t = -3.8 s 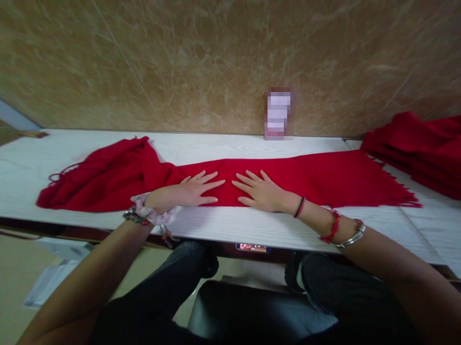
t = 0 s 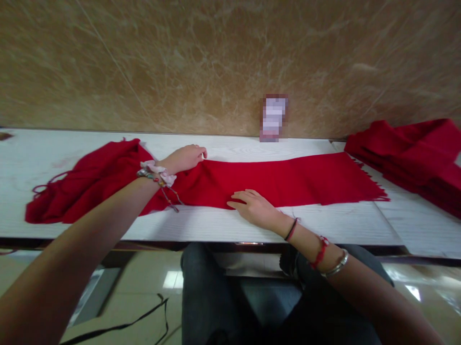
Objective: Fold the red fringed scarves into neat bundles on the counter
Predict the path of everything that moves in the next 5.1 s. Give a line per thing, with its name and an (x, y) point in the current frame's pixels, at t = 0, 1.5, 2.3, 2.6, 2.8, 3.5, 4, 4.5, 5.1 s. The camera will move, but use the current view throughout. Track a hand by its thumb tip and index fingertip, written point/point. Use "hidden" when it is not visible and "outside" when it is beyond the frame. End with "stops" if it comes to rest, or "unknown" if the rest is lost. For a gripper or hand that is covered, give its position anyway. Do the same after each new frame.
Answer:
red fringed scarf: (210, 183) (221, 186) (227, 186) (230, 186) (231, 185) (233, 185) (231, 185) (232, 177) (235, 170)
left hand: (203, 162)/(207, 162) (229, 188)/(231, 172) unknown
right hand: (237, 208)/(228, 205) (266, 187)/(263, 174) (294, 177)/(289, 166) (301, 170)/(296, 159) (281, 175)/(275, 165) (309, 173)/(302, 162) (331, 176)/(327, 165) (315, 202)/(301, 195) (319, 195)/(307, 188)

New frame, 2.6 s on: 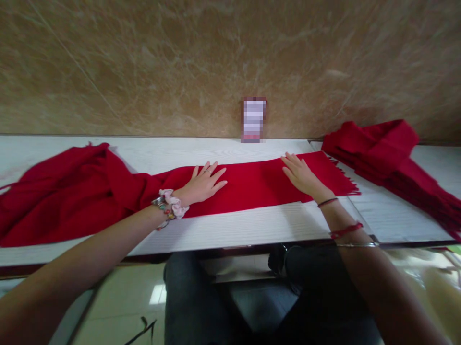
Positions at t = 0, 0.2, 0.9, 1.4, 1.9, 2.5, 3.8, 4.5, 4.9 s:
red fringed scarf: (212, 190) (213, 188) (216, 188) (213, 189) (212, 180) (215, 172) (214, 178) (211, 189) (212, 187)
left hand: (225, 182)/(226, 169) (238, 180)/(238, 167) unknown
right hand: (282, 169)/(277, 159) (263, 175)/(257, 165) (290, 172)/(283, 161) (310, 174)/(306, 164) (296, 200)/(283, 194) (299, 193)/(288, 187) (298, 200)/(289, 188) (292, 196)/(287, 184) (293, 197)/(287, 188)

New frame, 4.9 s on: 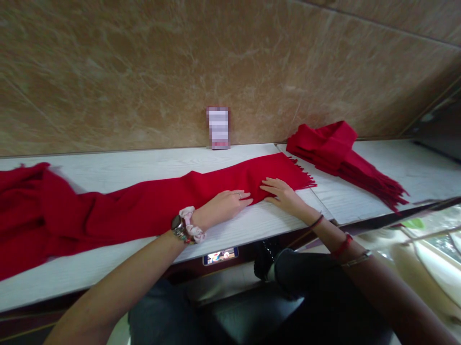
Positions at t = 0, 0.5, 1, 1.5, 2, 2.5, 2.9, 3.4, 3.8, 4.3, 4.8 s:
red fringed scarf: (179, 198) (177, 197) (170, 195) (174, 206) (178, 202) (180, 199) (214, 176) (231, 202) (228, 180) (216, 185) (207, 196)
left hand: (242, 206)/(252, 203) (246, 213)/(251, 198) (214, 187)/(217, 174) (185, 187)/(189, 176) (197, 180)/(195, 178) (205, 166)/(208, 166) (243, 125)/(245, 123) (280, 158)/(283, 154) (290, 166)/(292, 158) (281, 182)/(278, 168) (176, 189)/(180, 177)
right hand: (264, 198)/(258, 189) (268, 202)/(259, 189) (258, 186)/(252, 176) (245, 193)/(240, 180) (210, 217)/(205, 216) (220, 203)/(218, 206) (281, 162)/(267, 154) (314, 181)/(302, 172) (311, 173)/(298, 168) (300, 172)/(292, 167) (265, 173)/(262, 163)

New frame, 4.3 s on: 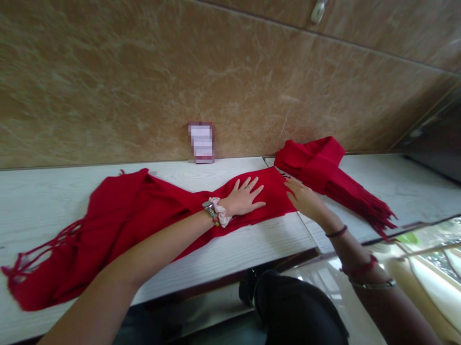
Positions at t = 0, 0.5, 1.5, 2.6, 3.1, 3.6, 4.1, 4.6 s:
red fringed scarf: (196, 204) (186, 215) (171, 213) (158, 222) (163, 219) (161, 210) (151, 215) (149, 215)
left hand: (265, 203)/(263, 186) (152, 209)/(158, 194) (132, 204)/(146, 200) (119, 246)/(134, 235) (125, 205)/(132, 194) (24, 190)/(23, 169) (37, 218)/(21, 199) outside/(1, 201)
right hand: (285, 193)/(278, 185) (250, 191)/(248, 180) (224, 204)/(220, 194) (211, 184)/(208, 185) (207, 186)/(203, 178) (204, 192)/(199, 184) (182, 214)/(174, 206) (179, 230)/(172, 220)

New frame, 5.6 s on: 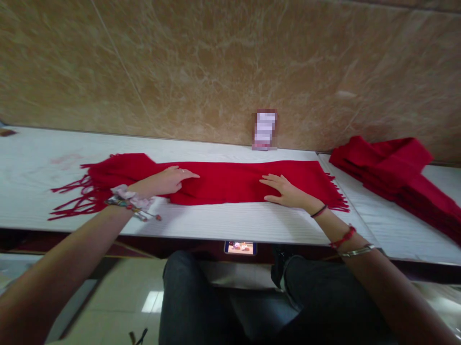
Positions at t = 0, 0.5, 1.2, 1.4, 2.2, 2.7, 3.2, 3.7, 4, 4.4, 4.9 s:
left hand: (178, 182)/(196, 175) (168, 189)/(178, 186) (194, 187)/(206, 186) (226, 193)/(237, 189) (247, 187)/(258, 187) (245, 188)/(252, 189) (253, 190)/(264, 186) (268, 194)/(271, 196) (269, 194)/(277, 194) (263, 186)/(284, 184) (265, 195)/(283, 194)
right hand: (265, 196)/(258, 181) (279, 192)/(273, 181) (276, 202)/(268, 194) (274, 202)/(265, 196) (281, 190)/(275, 189) (286, 194)/(282, 191) (296, 193)/(293, 194) (308, 192)/(302, 194) (310, 193)/(304, 194) (323, 192)/(308, 187) (321, 195)/(308, 189)

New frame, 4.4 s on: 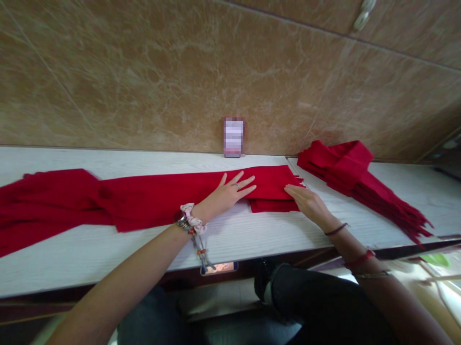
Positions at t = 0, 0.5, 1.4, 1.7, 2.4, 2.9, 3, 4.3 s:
left hand: (236, 197)/(257, 193) (239, 207)/(257, 203) (245, 218)/(261, 212) (250, 227)/(261, 212) stops
right hand: (294, 197)/(280, 193) (293, 200)/(281, 195) (285, 193)/(277, 193) (265, 192)/(254, 188) (264, 172)/(260, 165) (267, 175)/(262, 169) (279, 172)/(277, 169) (240, 196)/(232, 189)

